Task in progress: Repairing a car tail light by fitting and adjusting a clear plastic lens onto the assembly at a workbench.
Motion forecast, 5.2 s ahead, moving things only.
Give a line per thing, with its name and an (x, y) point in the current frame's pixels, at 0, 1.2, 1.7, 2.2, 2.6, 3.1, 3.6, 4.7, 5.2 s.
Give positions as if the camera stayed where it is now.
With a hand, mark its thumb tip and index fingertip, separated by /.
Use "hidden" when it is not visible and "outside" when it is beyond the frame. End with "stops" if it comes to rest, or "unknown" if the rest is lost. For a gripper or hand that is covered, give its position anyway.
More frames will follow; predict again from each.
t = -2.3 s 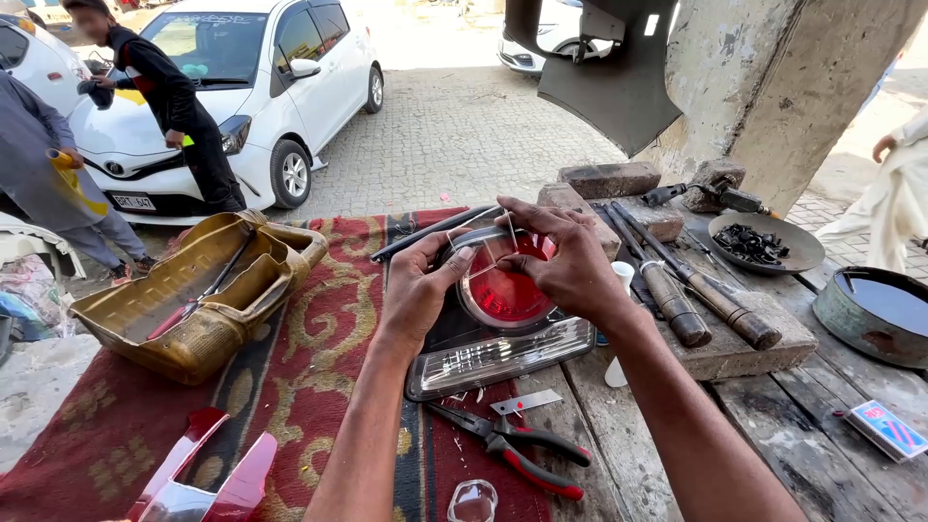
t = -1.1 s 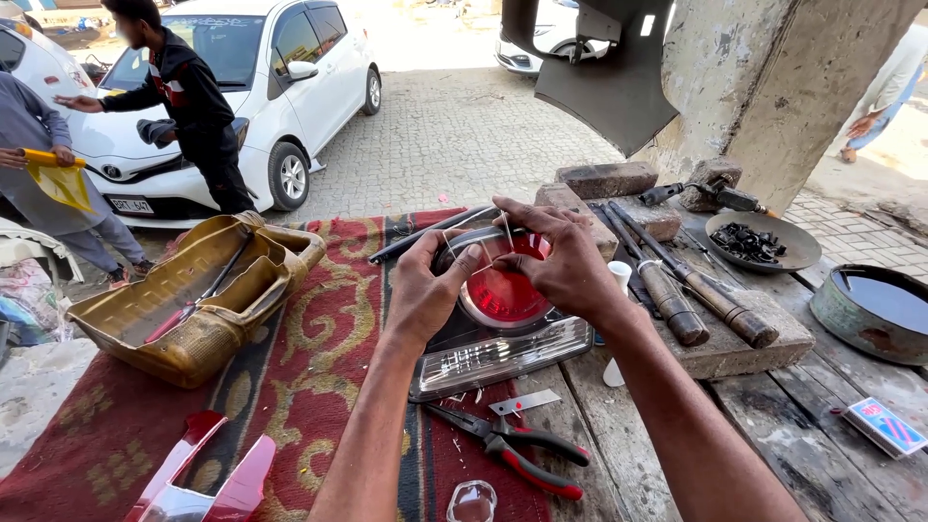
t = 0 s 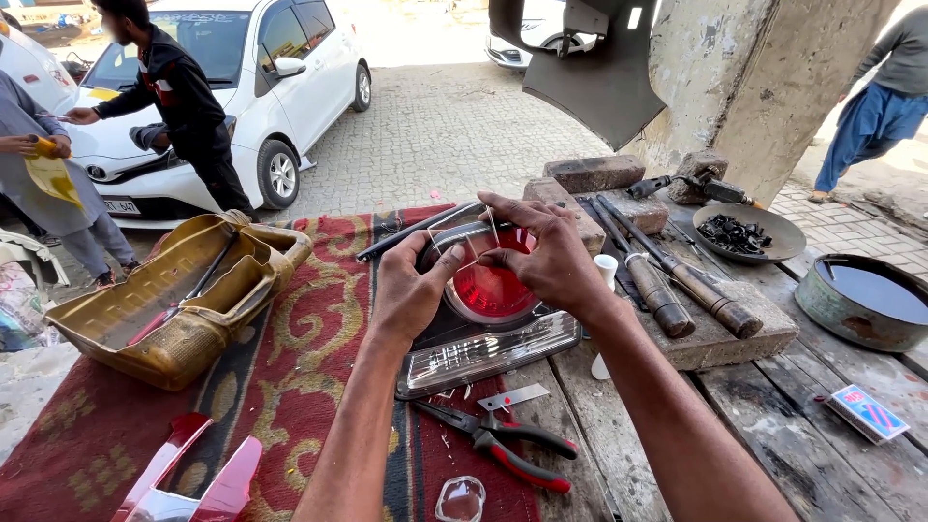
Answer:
flat metal cutter blade: (513, 396) (513, 396) (513, 396) (499, 341) (487, 293) (470, 228) (473, 227) (479, 225) (471, 230)
right hand: (478, 260)/(480, 199) (491, 300)/(475, 293) (516, 407)/(505, 392) (510, 412)/(504, 398) (504, 287)/(488, 289) (480, 240)/(472, 224) stops

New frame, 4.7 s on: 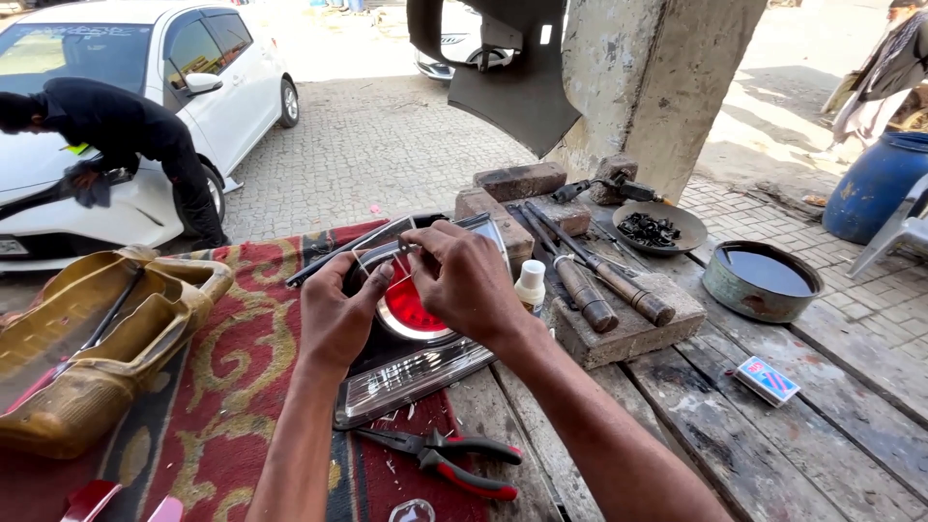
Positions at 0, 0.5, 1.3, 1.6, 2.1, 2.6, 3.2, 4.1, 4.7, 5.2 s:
flat metal cutter blade: (402, 242) (394, 248) hidden hidden hidden hidden hidden (429, 394) (446, 403) (446, 403)
right hand: (411, 258)/(395, 240) (411, 259)/(396, 241) (408, 257)/(394, 239) (409, 256)/(393, 237) (411, 255)/(395, 236) (409, 254)/(393, 237) (411, 254)/(395, 236) (444, 370)/(422, 387) (600, 422)/(605, 448) unknown

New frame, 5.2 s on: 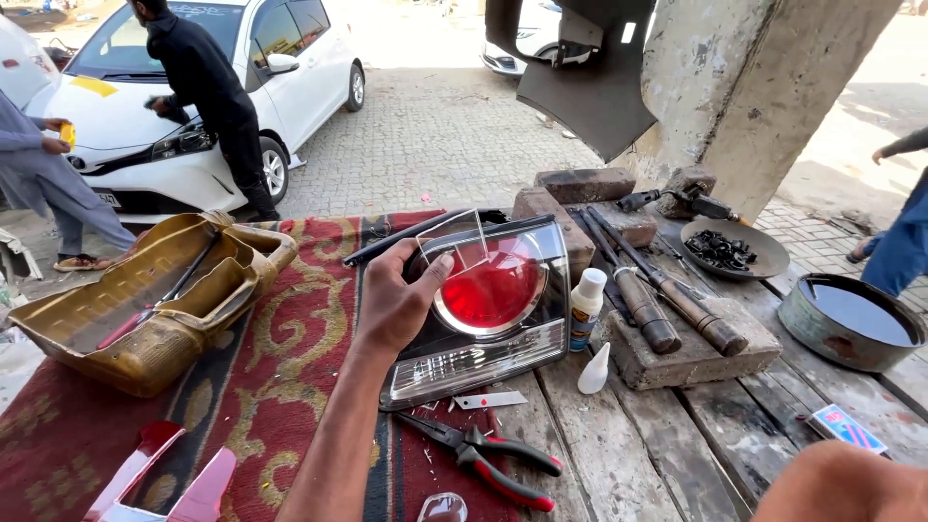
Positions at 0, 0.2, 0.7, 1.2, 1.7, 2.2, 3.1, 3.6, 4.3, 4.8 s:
left hand: (445, 260)/(444, 246) (447, 259)/(445, 245) (450, 256)/(445, 241) (456, 260)/(450, 243) (453, 269)/(424, 210) (471, 297)/(452, 214) (457, 285)/(440, 219) (458, 281)/(444, 217) (455, 278)/(446, 216) (452, 273)/(436, 225)

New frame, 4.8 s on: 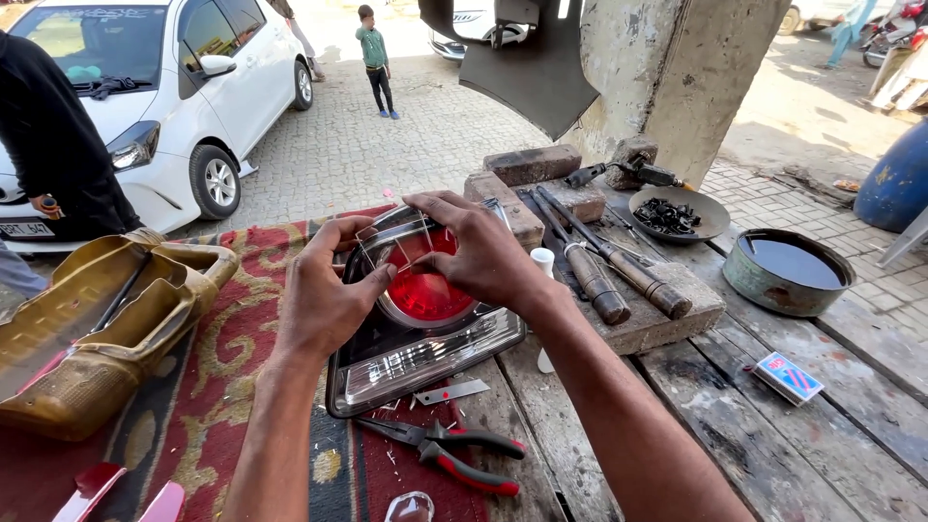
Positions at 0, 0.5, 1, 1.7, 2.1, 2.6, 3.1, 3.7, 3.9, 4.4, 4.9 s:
clear plastic lens piece: (394, 242) (394, 246) (416, 223) (400, 244) (402, 235) (414, 222) (405, 225) (361, 240) (370, 243) stops
car tail light assembly: (422, 309) (422, 309) (416, 301) (355, 306) (351, 319) (351, 319) (359, 310) (385, 307) stops
left hand: (393, 265)/(372, 218) (413, 280)/(380, 217) (390, 284)/(361, 266) (293, 256)/(284, 260) (375, 234)/(364, 187) (406, 230)/(383, 209) (306, 259)/(305, 250) (321, 246)/(329, 234) (339, 246)/(338, 232) stops
right hand: (410, 267)/(402, 197) (407, 273)/(404, 202) (428, 239)/(434, 173) (415, 262)/(408, 186) (424, 264)/(422, 208) (447, 230)/(431, 218) (417, 254)/(432, 183) (371, 264)/(372, 188) (377, 268)/(377, 191) (382, 273)/(381, 197) (381, 275)/(383, 198)

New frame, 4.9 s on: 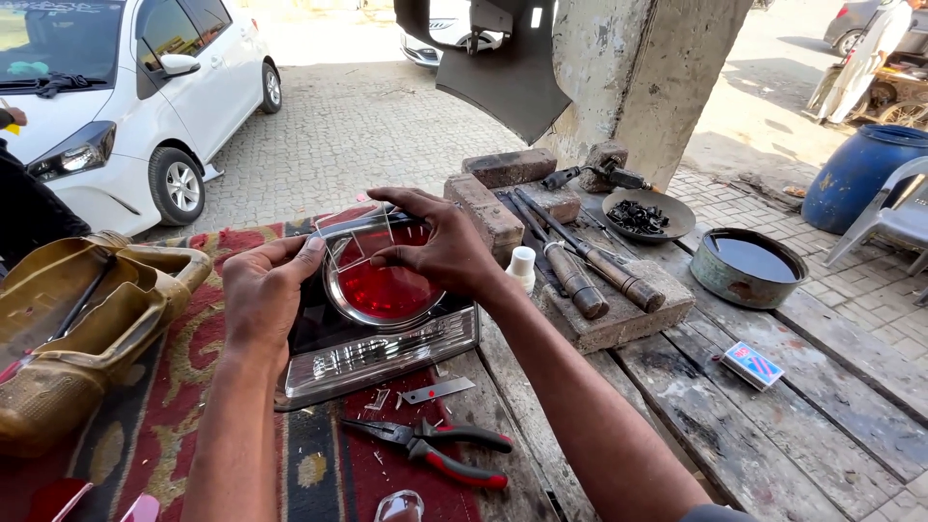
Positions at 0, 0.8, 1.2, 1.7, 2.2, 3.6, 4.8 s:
clear plastic lens piece: (355, 239) (356, 240) (355, 239) (359, 237) (373, 227) stops
left hand: (326, 239)/(321, 229) (337, 246)/(322, 236) (332, 248)/(320, 236) (321, 244)/(324, 226) (350, 241)/(342, 213) (362, 249)/(344, 220) (373, 238)/(344, 223)
right hand: (368, 271)/(369, 194) (367, 268)/(367, 193) (367, 266)/(366, 191) (368, 264)/(368, 184) (386, 254)/(392, 174) (383, 256)/(391, 182) (384, 260)/(387, 186)

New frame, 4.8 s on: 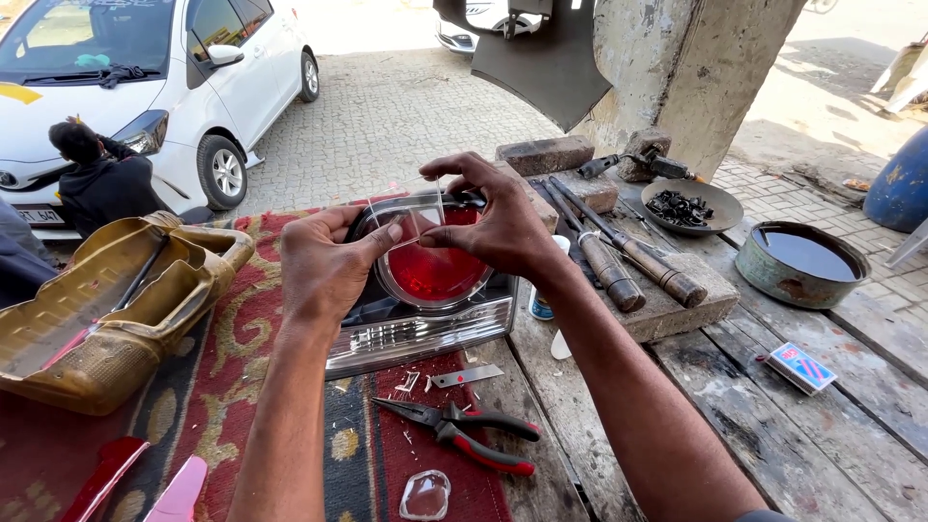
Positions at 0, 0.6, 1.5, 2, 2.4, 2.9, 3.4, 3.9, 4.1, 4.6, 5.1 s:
left hand: (406, 223)/(378, 208) (407, 225)/(380, 205) (409, 232)/(382, 207) (407, 233)/(379, 209) (406, 232)/(380, 208) (384, 217)/(376, 204) (397, 226)/(380, 205) (394, 226)/(377, 207) (393, 226)/(379, 207) (405, 222)/(376, 208) (404, 222)/(377, 208)

